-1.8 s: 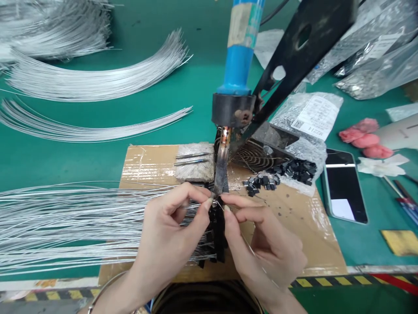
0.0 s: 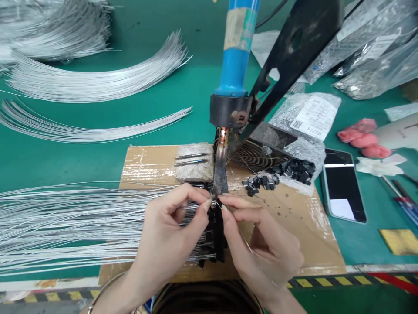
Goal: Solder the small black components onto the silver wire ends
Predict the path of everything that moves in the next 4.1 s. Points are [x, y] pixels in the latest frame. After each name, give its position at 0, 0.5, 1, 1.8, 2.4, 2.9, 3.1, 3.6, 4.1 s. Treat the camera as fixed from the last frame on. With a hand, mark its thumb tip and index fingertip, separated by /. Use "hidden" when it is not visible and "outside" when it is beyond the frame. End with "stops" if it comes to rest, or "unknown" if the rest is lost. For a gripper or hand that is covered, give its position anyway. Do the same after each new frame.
thin solder wire: [251, 250] [276, 235] [282, 245] [337, 243] [324, 226] [255, 258] [251, 252] [249, 262] hidden
pair of silver wires: [192, 207] [184, 213] hidden hidden hidden hidden hidden hidden hidden
small black component: [215, 202] [209, 209] hidden hidden hidden hidden hidden hidden hidden
pair of silver wires: hidden hidden hidden [122, 116] [109, 128] [143, 231] [143, 237] [169, 234] [183, 233]
left hand: [207, 204]/[210, 210] [196, 210]/[203, 213] [143, 165]/[142, 161] [123, 120]/[121, 115] [107, 131]/[104, 135] [143, 227]/[136, 240] [145, 231]/[138, 248] [180, 243]/[191, 224] [206, 228]/[202, 239]
right hand: [228, 212]/[228, 223] [255, 205]/[257, 214] [264, 222]/[266, 232] [320, 209]/[306, 217] [345, 217]/[303, 212] [216, 250]/[218, 257] [213, 239]/[221, 254] [214, 237]/[216, 254] [246, 221]/[230, 232]

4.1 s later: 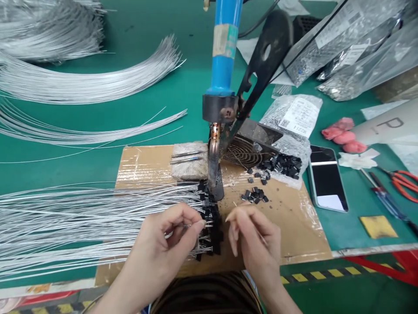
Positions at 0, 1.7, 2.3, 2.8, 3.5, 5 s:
left hand: [202, 221]/[199, 233] [203, 220]/[201, 234] [201, 218]/[203, 233] [201, 216]/[204, 228] stops
right hand: [239, 213]/[225, 224] [216, 221]/[210, 231] [216, 216]/[210, 224] [219, 215]/[210, 220] [213, 220]/[208, 220] [218, 218]/[213, 219]

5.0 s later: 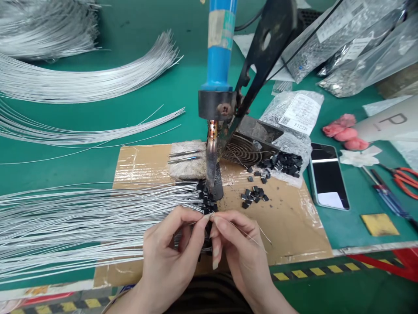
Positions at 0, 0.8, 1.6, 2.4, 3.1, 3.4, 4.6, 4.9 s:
thin solder wire: [250, 237] [278, 240] [286, 249] [274, 264] [284, 225] [269, 249] [257, 241] [257, 242]
small black component: hidden hidden [244, 213] [234, 202] [238, 208] [236, 209] [213, 219] [212, 218]
left hand: [201, 221]/[205, 227] [199, 215]/[201, 220] [200, 214]/[201, 221] [198, 214]/[199, 220] [199, 215]/[199, 220] [201, 216]/[201, 223] [208, 219]/[208, 229] [207, 216]/[207, 226]
right hand: [217, 219]/[212, 220] [244, 206]/[245, 209] [249, 213]/[250, 216] [243, 209]/[233, 206] [293, 218]/[261, 214] [240, 209]/[239, 209] [215, 215]/[211, 213] [241, 213]/[219, 199]

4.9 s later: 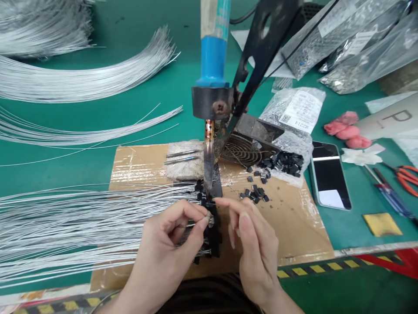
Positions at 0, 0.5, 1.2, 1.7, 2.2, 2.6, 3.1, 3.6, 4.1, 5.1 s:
thin solder wire: [257, 246] [257, 249] [254, 234] [254, 233] [253, 233] [254, 234] [253, 235] [254, 236] [254, 237] [254, 241]
pair of silver wires: [184, 227] [182, 214] [186, 200] [185, 200] [186, 200] stops
small black component: [210, 221] [207, 207] [206, 196] stops
left hand: [205, 219]/[205, 229] [201, 208]/[201, 218] [200, 195]/[200, 203] stops
right hand: [240, 215]/[218, 201] [234, 216]/[236, 235] [224, 204]/[230, 220] [225, 202]/[232, 220] [225, 202]/[230, 220] [225, 204]/[231, 220] [223, 204]/[230, 221] [224, 203]/[228, 219] [224, 203]/[228, 219] [221, 206]/[225, 219]

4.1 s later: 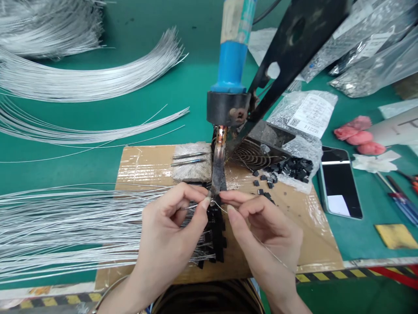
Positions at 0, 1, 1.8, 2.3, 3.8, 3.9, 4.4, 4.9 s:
thin solder wire: [263, 245] [263, 250] [261, 253] [259, 253] [256, 251] [256, 251] [257, 250] [311, 216]
left hand: [206, 201]/[208, 210] [206, 201]/[208, 208] [206, 201]/[209, 210] [206, 201]/[208, 211] [205, 203]/[209, 212] [205, 202]/[208, 213] [204, 203]/[207, 213] [165, 194]/[171, 194]
right hand: [232, 208]/[236, 225] [229, 211]/[233, 225] [227, 212]/[231, 227] [225, 215]/[229, 228] [223, 215]/[227, 225] [223, 216]/[227, 225] [226, 214]/[228, 227] [324, 202]/[297, 201]

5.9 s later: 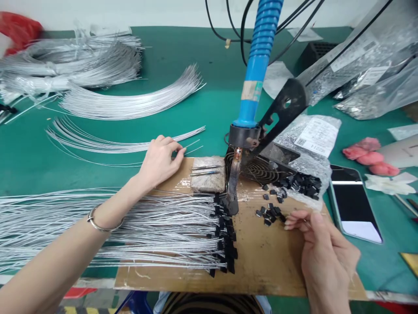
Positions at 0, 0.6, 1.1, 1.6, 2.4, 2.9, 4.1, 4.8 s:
thin solder wire: [307, 222] [307, 224] [285, 262] [260, 270] [261, 259] [262, 252] [265, 251] [265, 250]
pair of silver wires: [176, 153] [174, 145] [169, 236] [186, 244] [198, 230] [203, 230] [206, 230] [205, 227]
left hand: [185, 149]/[183, 155] [175, 147]/[177, 150] [190, 234]/[180, 261] [200, 245]/[197, 263] [216, 225]/[211, 240] [218, 227]/[215, 243] [222, 230]/[219, 245] [217, 224]/[218, 236]
right hand: [309, 211]/[295, 216] [307, 211]/[293, 214] [302, 232]/[275, 238] [223, 248]/[230, 268] [269, 220]/[238, 228] [226, 232]/[219, 231] [231, 228]/[225, 233] [231, 228]/[224, 227]

